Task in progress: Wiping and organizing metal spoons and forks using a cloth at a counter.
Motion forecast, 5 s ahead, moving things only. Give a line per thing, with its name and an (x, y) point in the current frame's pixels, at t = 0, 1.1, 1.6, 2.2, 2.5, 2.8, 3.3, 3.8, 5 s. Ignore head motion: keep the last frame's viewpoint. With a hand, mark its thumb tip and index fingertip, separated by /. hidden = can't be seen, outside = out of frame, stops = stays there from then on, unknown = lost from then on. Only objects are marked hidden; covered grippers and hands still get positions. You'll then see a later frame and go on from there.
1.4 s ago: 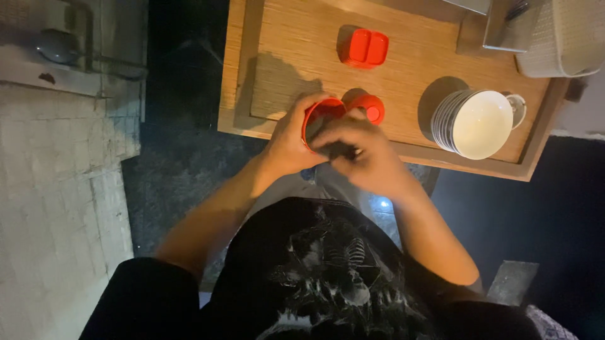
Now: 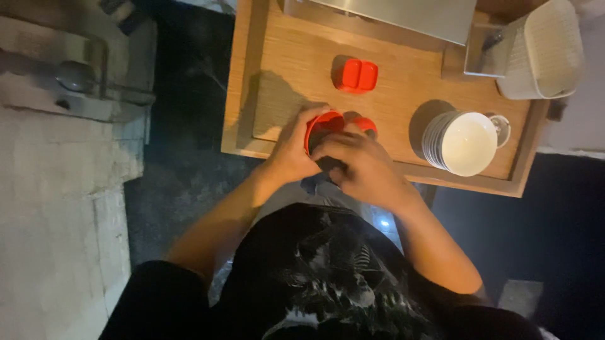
dark grey cloth: (328, 151) (335, 138) (335, 144) (374, 120) (402, 133) (427, 148) (415, 142) (339, 156) (326, 143)
small round red bowl: (325, 133) (328, 127) (332, 130) (345, 120) (378, 130) (418, 151) (418, 185) (301, 167) (304, 128)
stack of small round red bowls: (364, 127) (364, 127) (364, 127) (364, 127) (364, 127) (364, 127) (364, 127) hidden (303, 132)
left hand: (330, 150)/(323, 106) (339, 152)/(328, 98) (339, 152)/(329, 101) (337, 119)/(341, 118) (367, 123)/(366, 95) (419, 167)/(414, 113) (400, 168)/(399, 135) (290, 165)/(273, 148) (313, 146)/(308, 110)
right hand: (333, 167)/(320, 154) (344, 145)/(333, 127) (340, 157)/(329, 141) (371, 137)/(384, 118) (398, 144)/(432, 119) (425, 151)/(445, 125) (412, 156)/(423, 130) (336, 152)/(339, 131) (326, 134)/(339, 119)

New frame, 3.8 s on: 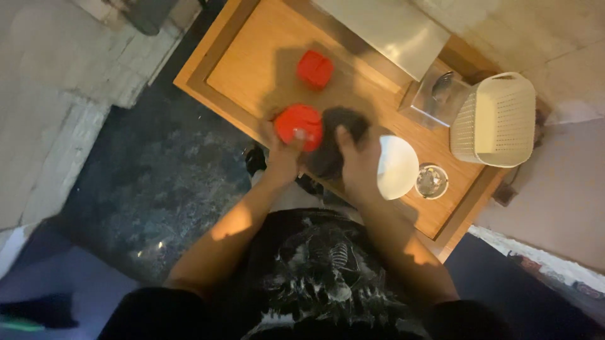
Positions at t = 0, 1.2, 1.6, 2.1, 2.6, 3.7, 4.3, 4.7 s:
dark grey cloth: (337, 137) (327, 137) (296, 127) (293, 73) (364, 130) (514, 159) (550, 101) (356, 120)
small round red bowl: (300, 127) (314, 111) (299, 95) (319, 29) (296, 42) stops
stack of small round red bowls: hidden (312, 114) (297, 99) (317, 36) (295, 50) stops
bunch of metal spoons: (441, 87) (441, 87) (441, 87) (441, 87) (441, 87) (463, 85) (505, 79) (371, 84)
bunch of metal forks: hidden hidden hidden hidden hidden (480, 87) (539, 80) (390, 72)
left hand: (290, 125)/(280, 109) (314, 131)/(325, 95) (296, 108)/(312, 76) (319, 39)/(331, 3) (357, 157)/(372, 92) (484, 98)/(482, 85) (541, 91)/(547, 71) (419, 56)/(420, 40)
right hand: (336, 131)/(346, 115) (331, 129)/(348, 121) (317, 96)/(322, 92) (335, 42)/(337, 41) (358, 133)/(373, 115) (521, 156)/(537, 144) (506, 116)/(584, 80) (370, 90)/(392, 66)

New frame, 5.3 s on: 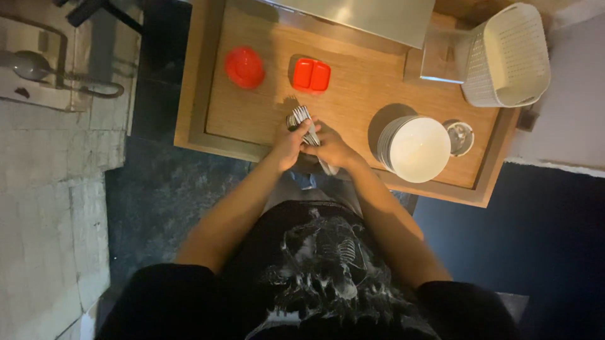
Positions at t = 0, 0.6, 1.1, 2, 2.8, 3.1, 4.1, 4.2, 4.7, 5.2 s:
dark grey cloth: (310, 157) (320, 157) (328, 161) (341, 169) (368, 172) (368, 174) (359, 150) (357, 144) (398, 128) (387, 86)
bunch of metal spoons: (306, 134) (303, 132) (297, 132) (310, 138) (331, 144) (324, 139) (342, 135) stops
bunch of metal forks: (307, 127) (306, 129) (306, 126) (319, 129) (345, 130) (349, 128) (376, 101) (375, 102) (349, 85) (354, 110)
left hand: (310, 121)/(311, 116) (305, 124)/(301, 124) (363, 216)/(372, 197) (392, 233)/(405, 233) (324, 138)/(319, 139) (327, 137)/(322, 139) (358, 115)/(360, 116) (367, 109)/(368, 110) (354, 86)/(359, 95) (361, 117)/(367, 115)
right hand: (302, 149)/(303, 141) (306, 145)/(308, 143) (306, 142)/(306, 138) (316, 145)/(316, 144) (352, 141)/(357, 144) (355, 143)/(355, 143) (368, 122)/(370, 126) (366, 123)/(370, 130) (392, 120)/(399, 115) (378, 116)/(379, 84)

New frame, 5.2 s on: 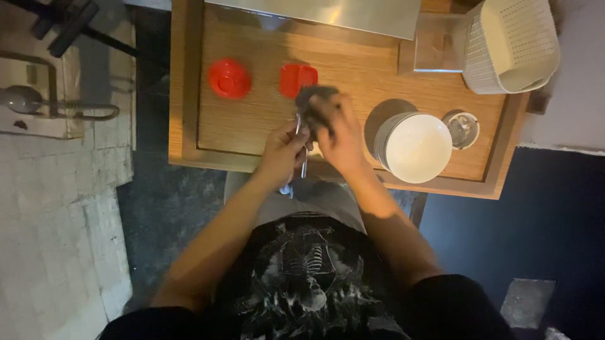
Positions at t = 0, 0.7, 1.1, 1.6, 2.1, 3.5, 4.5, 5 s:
dark grey cloth: (317, 107) (341, 116) (325, 121) (341, 114) (327, 118) (279, 140) (297, 152) (301, 141)
bunch of metal forks: (299, 127) (299, 130) (286, 125) (307, 135) (258, 122) (225, 108) (256, 116) (233, 91)
left hand: (307, 134)/(313, 131) (302, 141)/(305, 143) (299, 138)/(298, 141) (315, 147)/(308, 161) (293, 142)/(270, 118) (248, 112)/(253, 114) (282, 133)/(273, 133) (274, 120)/(263, 111)
right hand: (315, 135)/(306, 107) (340, 106)/(356, 94) (334, 135)/(342, 107) (342, 120)/(335, 113) (341, 123)/(337, 104) (296, 126)/(289, 107) (315, 155)/(316, 127) (327, 158)/(356, 129)

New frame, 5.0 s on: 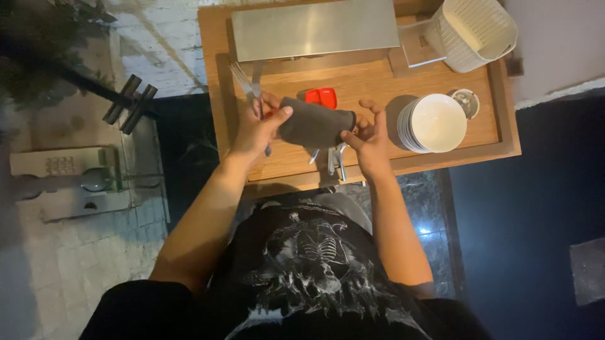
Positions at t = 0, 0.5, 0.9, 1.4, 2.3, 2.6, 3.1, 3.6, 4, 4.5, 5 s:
dark grey cloth: (315, 125) (339, 114) (338, 110) (343, 85) (336, 91) (332, 82) (334, 90) (341, 75) (378, 69) (366, 80) (370, 74)
bunch of metal forks: (251, 94) (296, 87) (276, 81) (296, 93) (323, 103) (318, 104) (318, 101) (333, 105) (350, 106) (348, 102) (349, 94)
left hand: (288, 112)/(278, 107) (308, 101)/(295, 101) (296, 82)/(296, 88) (311, 103)/(315, 113) (335, 110)/(336, 103) (333, 110)/(332, 109) (332, 111)/(332, 115) (345, 108)/(344, 109) (360, 117)/(358, 119) (361, 110)/(357, 114) (358, 109)/(357, 112)
right hand: (341, 135)/(360, 102) (367, 109)/(370, 100) (358, 109)/(344, 95) (356, 77)/(336, 74) (340, 89)/(341, 76) (333, 85)/(336, 75) (340, 90)/(343, 89) (348, 84)/(357, 78) (378, 66)/(391, 74) (369, 73)/(375, 73) (373, 70)/(378, 74)

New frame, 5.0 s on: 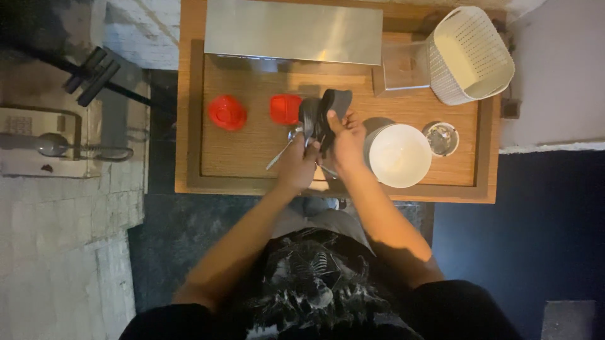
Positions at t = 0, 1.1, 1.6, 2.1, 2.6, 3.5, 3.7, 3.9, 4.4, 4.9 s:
dark grey cloth: (327, 115) (342, 123) (327, 128) (319, 153) (309, 144) (307, 159) (317, 164) (327, 170) (309, 156) (333, 137)
bunch of metal forks: (308, 128) (300, 141) (307, 116) (308, 130) (287, 119) (288, 128) (285, 128) (287, 131) (299, 153) (332, 134)
left hand: (315, 145)/(314, 147) (317, 148)/(313, 144) (305, 135)/(303, 135) (311, 145)/(307, 144) (297, 117)/(296, 114) (292, 116)/(290, 109) (281, 113)/(279, 108) (278, 116)/(275, 112) (296, 131)/(296, 124) (312, 153)/(303, 153)
right hand: (330, 112)/(336, 116) (345, 118)/(351, 117) (337, 122)/(337, 119) (317, 144)/(313, 132) (306, 147)/(313, 133) (307, 157)/(310, 137) (315, 166)/(320, 150) (325, 170)/(331, 155) (323, 151)/(320, 140) (335, 131)/(345, 130)

